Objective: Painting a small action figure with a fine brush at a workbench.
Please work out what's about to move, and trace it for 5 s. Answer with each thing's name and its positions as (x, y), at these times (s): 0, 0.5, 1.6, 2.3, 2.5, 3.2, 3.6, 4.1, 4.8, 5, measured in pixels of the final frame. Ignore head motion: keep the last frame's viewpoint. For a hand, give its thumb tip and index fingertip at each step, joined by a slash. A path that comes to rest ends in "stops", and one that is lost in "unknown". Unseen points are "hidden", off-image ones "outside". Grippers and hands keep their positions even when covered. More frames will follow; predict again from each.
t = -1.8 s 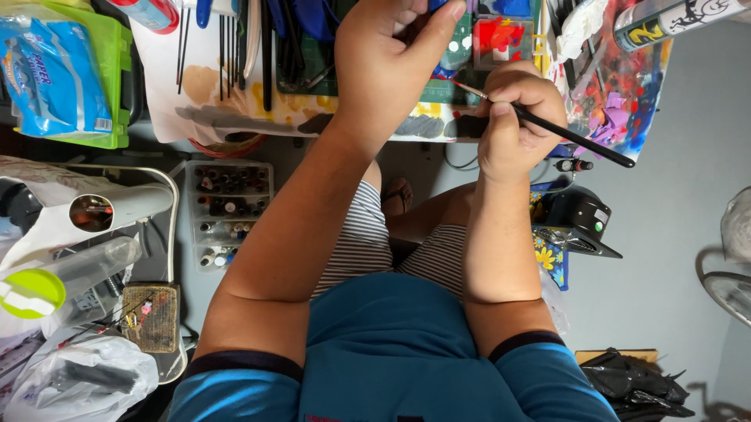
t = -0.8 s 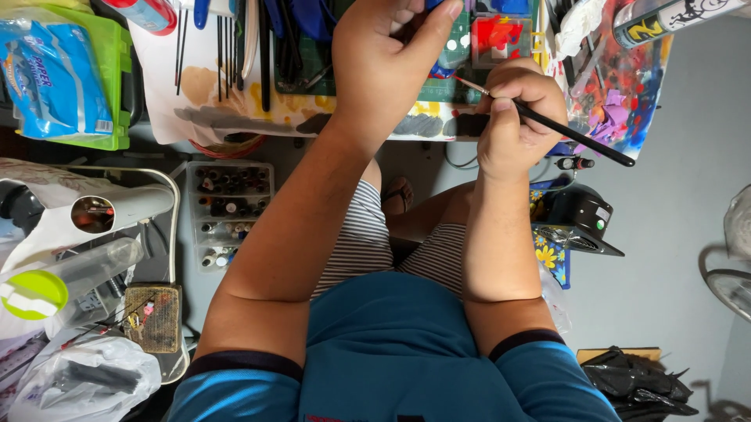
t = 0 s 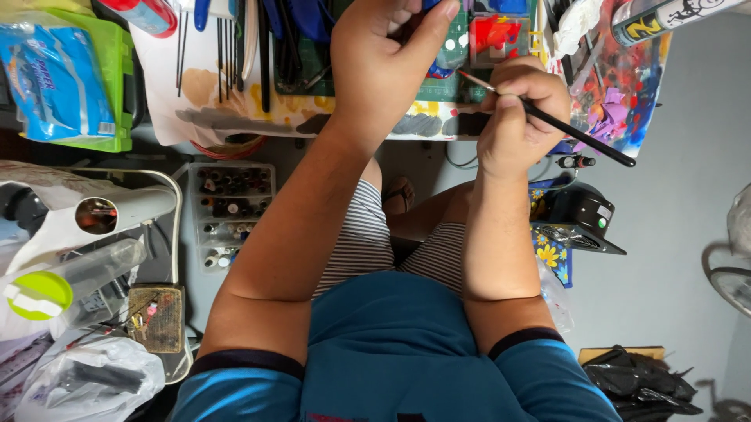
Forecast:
red and blue action figure: (433, 18) outside outside outside outside outside outside stops
fine black paintbrush: (547, 117) (588, 119) (561, 61) (537, 134) (536, 136) (523, 129) stops
left hand: (445, 6)/(403, 43) (441, 18)/(438, 25) (413, 0)/(423, 14) outside/(400, 2) outside outside outside outside outside outside
right hand: (507, 92)/(506, 93) (567, 92)/(570, 88) (517, 48)/(515, 40) (521, 101)/(519, 99) (518, 104)/(515, 102) (505, 102)/(504, 100) stops

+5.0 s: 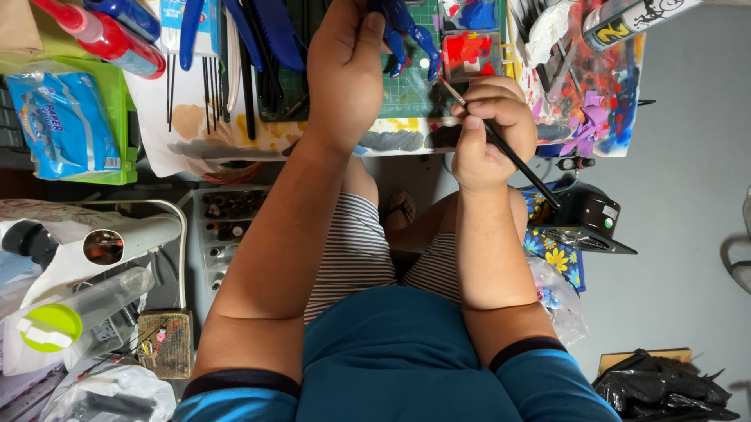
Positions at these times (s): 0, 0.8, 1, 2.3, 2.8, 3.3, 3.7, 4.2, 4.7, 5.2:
fine black paintbrush: (499, 142) (498, 144) (498, 144) (517, 97) (527, 135) (503, 140) stops
left hand: (371, 20)/outside (370, 20)/(386, 2) (370, 19)/outside (372, 21)/outside (371, 20)/outside (369, 19)/(384, 1) (370, 20)/outside stops
right hand: (475, 112)/(476, 113) (474, 114)/(475, 115) (474, 115)/(473, 117) (485, 69)/(477, 76) (506, 106)/(502, 105) (474, 112)/(476, 113) stops

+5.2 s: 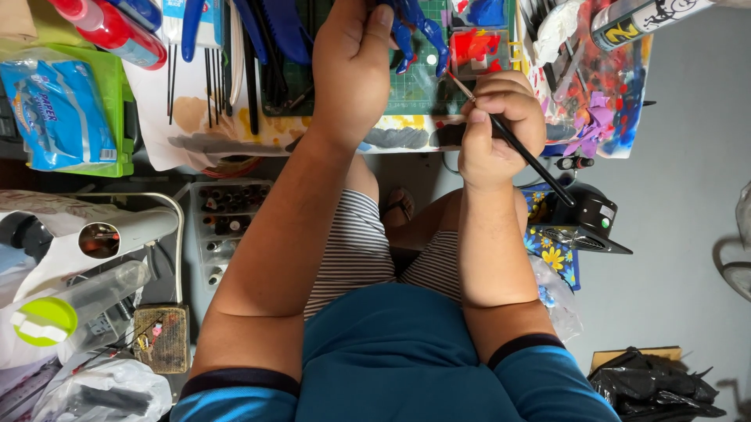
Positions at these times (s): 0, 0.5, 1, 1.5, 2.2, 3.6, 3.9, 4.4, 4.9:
red and blue action figure: (407, 13) (408, 13) (409, 13) (410, 12) (433, 20) (434, 24) (431, 22) (418, 29) (419, 32)
fine black paintbrush: (512, 140) (509, 141) (509, 141) (510, 142) (543, 127) (535, 122) (542, 129) (520, 136) (502, 128)
left hand: (379, 13)/outside (379, 13)/outside (380, 12)/outside (380, 12)/outside (393, 10)/(402, 33) (392, 12)/(402, 38) (394, 12)/(403, 30) (402, 15)/(408, 20) (403, 12)/(405, 33)
right hand: (480, 107)/(484, 108) (478, 109)/(480, 111) (475, 110)/(478, 113) (473, 111)/(475, 113) (502, 99)/(506, 100) (499, 91)/(502, 95) (504, 98)/(508, 100) (480, 98)/(482, 103) (465, 94)/(470, 94)

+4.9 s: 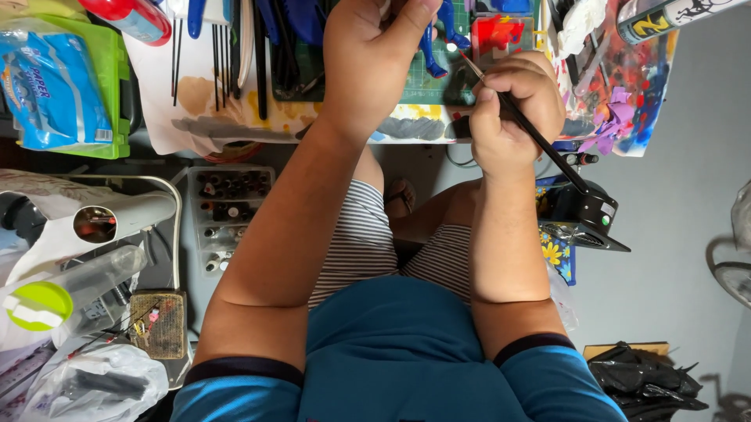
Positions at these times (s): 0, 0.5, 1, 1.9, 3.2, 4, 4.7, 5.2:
red and blue action figure: (444, 15) (444, 16) (444, 16) (444, 15) (445, 16) (444, 16) (445, 16) outside
fine black paintbrush: (523, 122) (523, 122) (522, 121) (524, 121) (527, 125) (528, 124) (531, 125) (567, 125)
right hand: (487, 85)/(491, 85) (488, 83)/(488, 85) (488, 83)/(489, 83) (488, 83)/(490, 85) (491, 86)/(492, 87) (494, 83)/(495, 85) (497, 86)/(498, 87) (537, 80)/(540, 87)

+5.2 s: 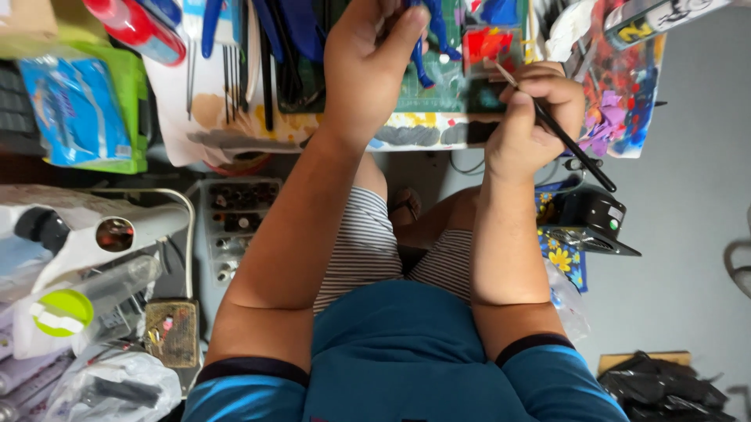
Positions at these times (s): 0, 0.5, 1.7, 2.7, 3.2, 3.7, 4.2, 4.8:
red and blue action figure: (432, 14) outside (134, 171) outside outside outside outside outside
fine black paintbrush: (555, 128) (585, 170) (539, 228) (542, 222) (549, 232) (544, 231) (555, 234) (555, 232)
left hand: (415, 14)/(412, 25) (427, 25)/(430, 41) (148, 232)/(197, 154) outside outside outside outside outside
right hand: (524, 87)/(528, 93) (553, 137)/(556, 141) (512, 211)/(516, 214) (515, 205)/(519, 210) (523, 214)/(526, 219) (521, 214)/(524, 218) (532, 217)/(537, 221) (533, 212)/(537, 218)

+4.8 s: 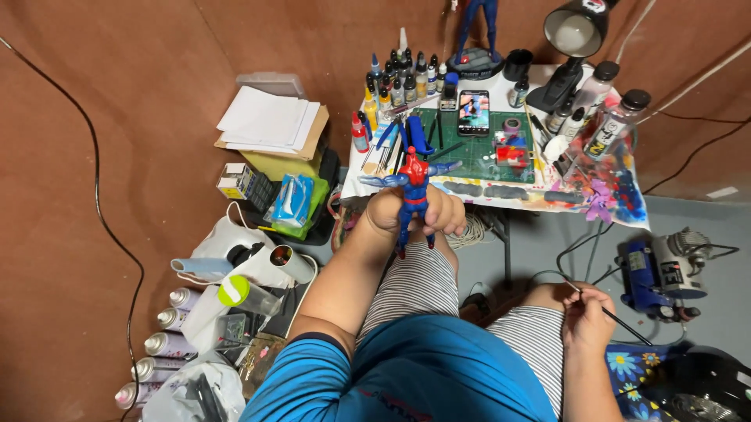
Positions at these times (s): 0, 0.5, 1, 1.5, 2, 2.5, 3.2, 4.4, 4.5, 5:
red and blue action figure: (414, 191) (452, 162) (452, 155) (444, 147) (463, 136) (470, 135) (473, 137) (504, 195) (508, 202) (521, 214)
fine black paintbrush: (608, 313) (605, 312) (604, 310) (611, 284) (569, 154) (553, 143) (553, 144) (606, 231) (618, 251) (638, 281)
left hand: (417, 230)/(428, 224) (440, 176)/(449, 179) (441, 175)/(448, 173) (442, 166)/(446, 163) (459, 152)/(461, 151) (467, 153)/(470, 152) (470, 156)/(465, 156) (496, 219)/(506, 213) (501, 226)/(510, 219) (515, 240)/(519, 234)
right hand: (582, 293)/(586, 297) (581, 291)/(583, 290) (580, 290)/(581, 289) (592, 269)/(598, 265) (540, 150)/(539, 148) (524, 142)/(523, 146) (526, 141)/(523, 144) (563, 224)/(566, 222) (569, 237)/(575, 234) (583, 255)/(586, 256)

